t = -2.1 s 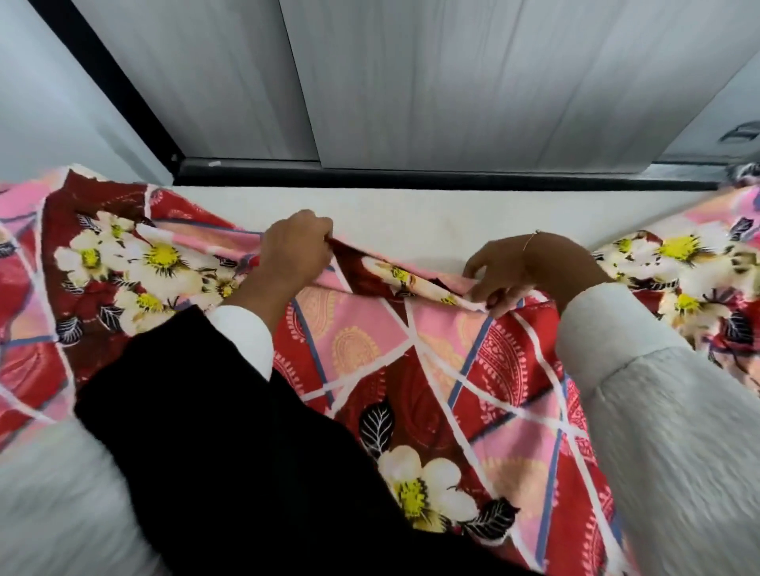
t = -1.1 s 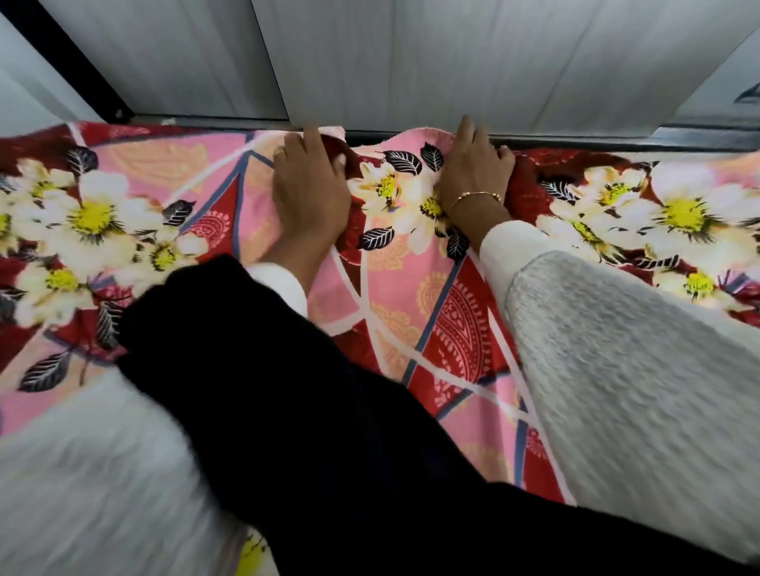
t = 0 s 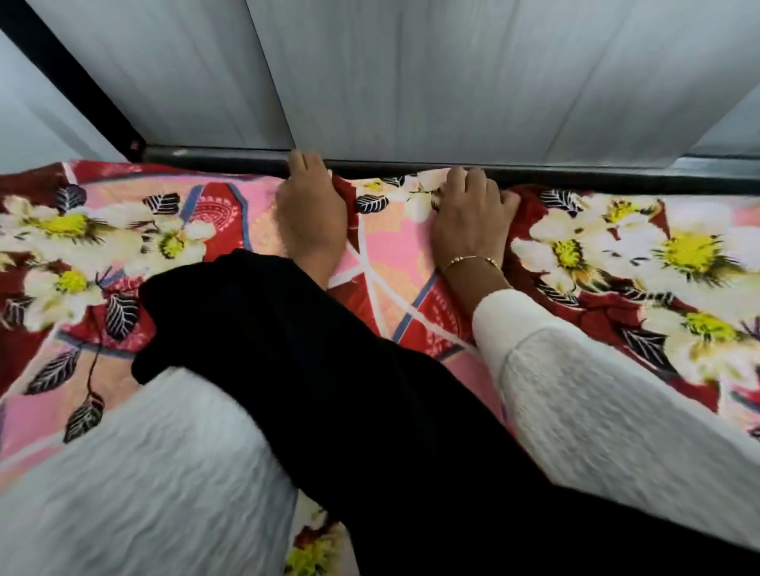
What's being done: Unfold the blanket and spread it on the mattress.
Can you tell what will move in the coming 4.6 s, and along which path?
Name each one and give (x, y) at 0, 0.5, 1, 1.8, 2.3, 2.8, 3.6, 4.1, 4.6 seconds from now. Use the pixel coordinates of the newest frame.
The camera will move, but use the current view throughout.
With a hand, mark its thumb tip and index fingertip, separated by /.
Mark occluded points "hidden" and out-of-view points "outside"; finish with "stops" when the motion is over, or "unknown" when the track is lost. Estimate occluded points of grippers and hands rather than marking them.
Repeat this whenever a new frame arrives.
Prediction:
pink and red floral blanket: (392, 285) (429, 319) (435, 327) (314, 304) (305, 291) (327, 295) (362, 396) stops
left hand: (314, 168)/(311, 163) (326, 189)/(330, 171) (341, 174)/(328, 156) (248, 147)/(264, 144) (97, 120)/(92, 121) (190, 161)/(187, 163) (357, 283)/(327, 251) unknown
right hand: (460, 195)/(453, 186) (512, 197)/(525, 180) (552, 140)/(556, 134) (323, 203)/(359, 196) (326, 210)/(361, 203) (331, 211)/(362, 201) (372, 259)/(368, 216) unknown

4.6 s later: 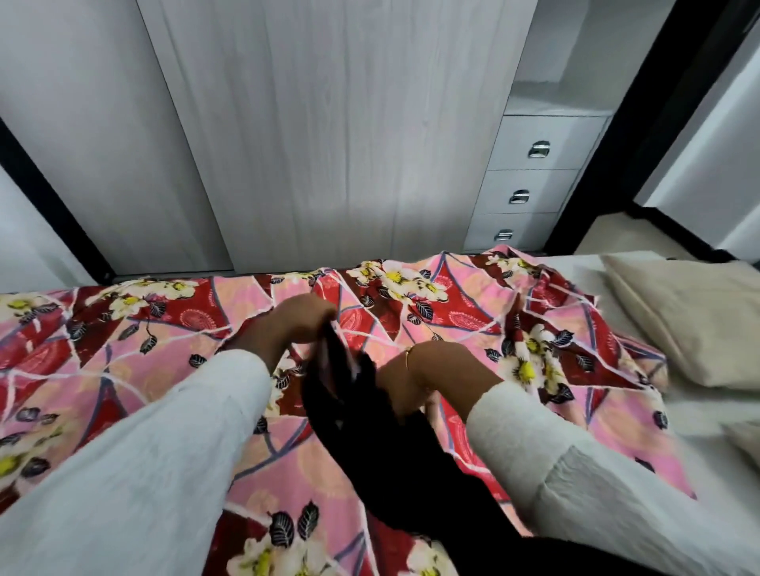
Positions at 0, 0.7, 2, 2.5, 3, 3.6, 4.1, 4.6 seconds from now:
pink and red floral blanket: (297, 439) (297, 439) outside outside (391, 462) stops
beige pillow: (746, 442) (746, 442) (746, 442) (746, 442) (746, 442) outside outside outside
left hand: (323, 330)/(319, 323) (564, 410)/(555, 400) outside outside outside outside outside (747, 497)/(708, 486)
right hand: (393, 402)/(396, 401) (635, 423)/(604, 405) outside outside outside outside outside outside

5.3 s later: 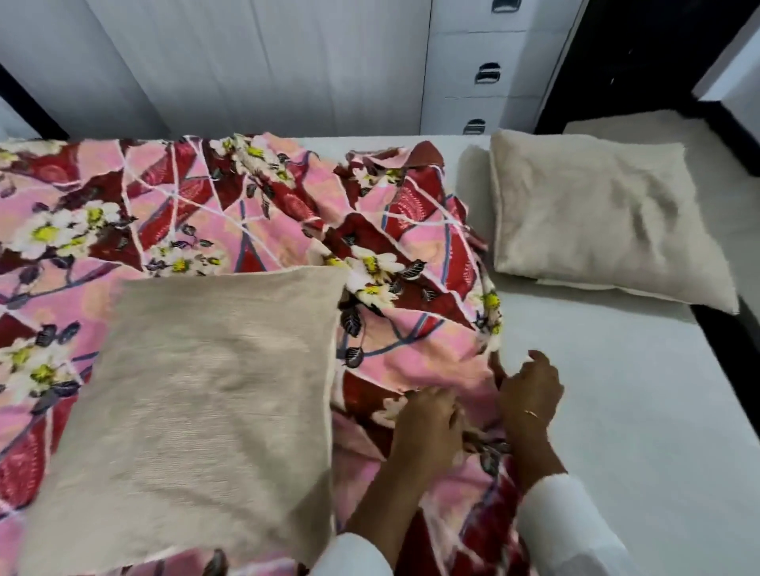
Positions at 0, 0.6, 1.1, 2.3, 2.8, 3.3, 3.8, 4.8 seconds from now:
pink and red floral blanket: (273, 243) (312, 245) (332, 250) hidden hidden (462, 384) (468, 440) (364, 322)
left hand: (459, 413)/(459, 413) (425, 354)/(428, 349) (472, 399)/(430, 387) unknown
right hand: (510, 369)/(527, 357) (454, 363)/(436, 363) (522, 334)/(484, 322) unknown

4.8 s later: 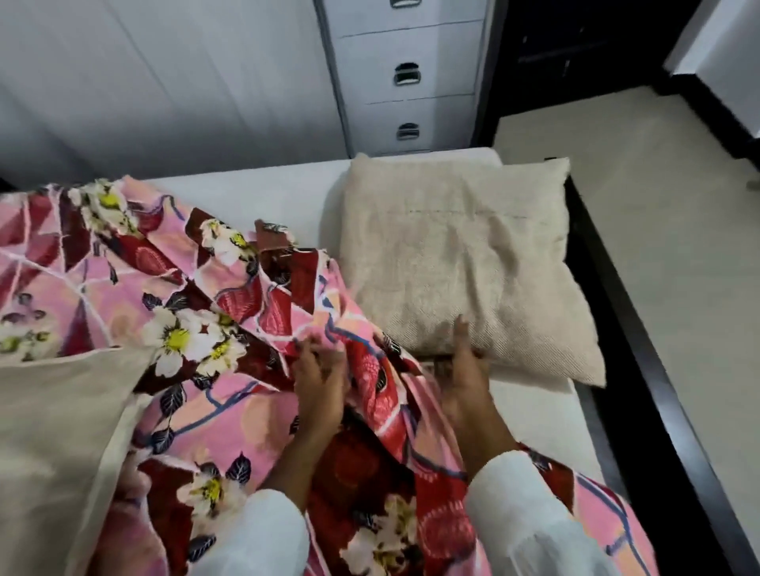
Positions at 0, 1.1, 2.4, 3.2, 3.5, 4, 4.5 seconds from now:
beige pillow: (53, 457) (53, 457) (53, 457) (32, 505) (219, 552) (284, 563) (325, 529)
left hand: (340, 340)/(327, 351) (227, 446)/(247, 409) (350, 460)/(348, 427) outside outside outside (403, 329)/(408, 323)
right hand: (445, 315)/(423, 334) (246, 428)/(278, 389) (352, 434)/(366, 420) outside outside outside (455, 322)/(452, 328)

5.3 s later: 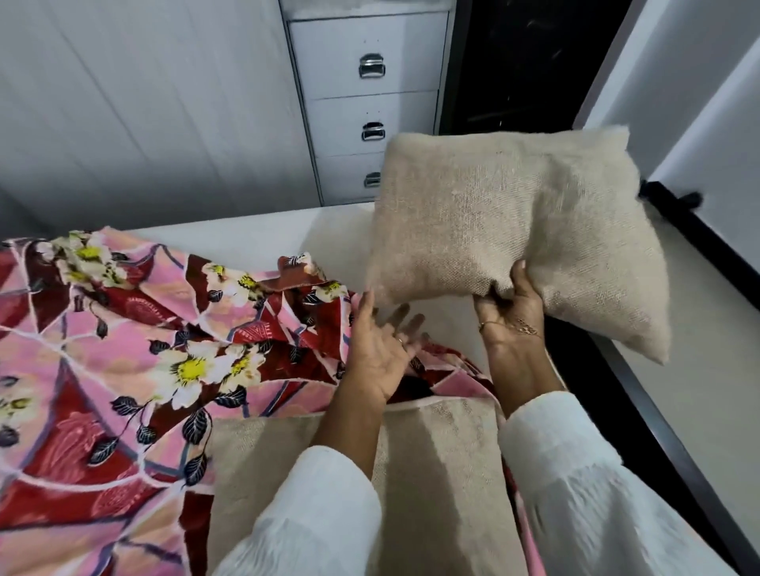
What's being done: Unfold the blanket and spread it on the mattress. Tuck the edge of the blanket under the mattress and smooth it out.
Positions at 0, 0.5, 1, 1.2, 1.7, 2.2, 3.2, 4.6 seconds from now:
pink and red floral blanket: (160, 392) (160, 392) (160, 392) (160, 392) (160, 392) (160, 392) (160, 392) (230, 345)
beige pillow: (517, 226) (141, 353) (103, 414) stops
left hand: (375, 278)/(394, 288) outside/(24, 454) (196, 494)/(210, 491) (357, 492)/(361, 478) outside outside (544, 45)/(542, 41) (354, 313)/(353, 325)
right hand: (506, 255)/(501, 249) (112, 421)/(100, 414) (190, 505)/(177, 507) (349, 492)/(343, 481) outside outside (525, 2)/outside (274, 277)/(294, 285)

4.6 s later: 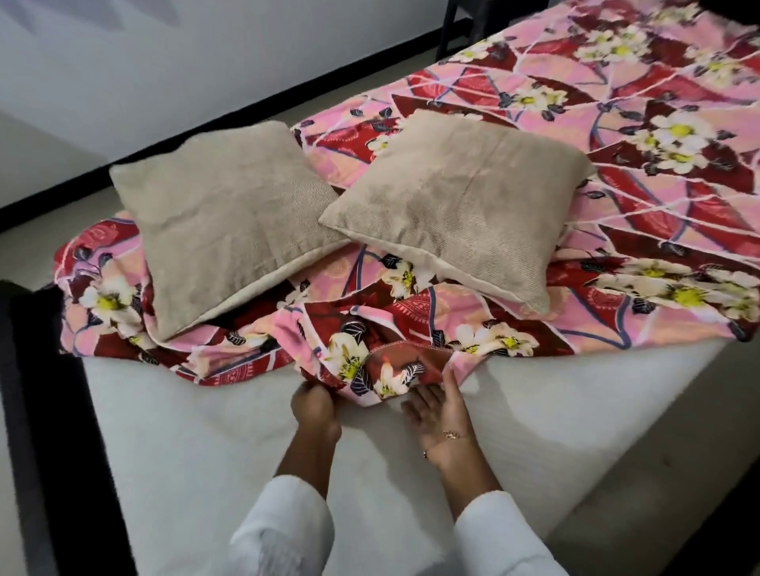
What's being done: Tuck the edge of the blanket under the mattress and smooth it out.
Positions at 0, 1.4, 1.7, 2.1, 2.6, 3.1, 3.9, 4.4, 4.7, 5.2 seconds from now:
pink and red floral blanket: (445, 303) (228, 525) (227, 523) (225, 521) (224, 519) (274, 565) outside (306, 559) (373, 452) (456, 389)
left hand: (335, 382)/(334, 375) outside unknown
right hand: (440, 363)/(417, 373) outside unknown

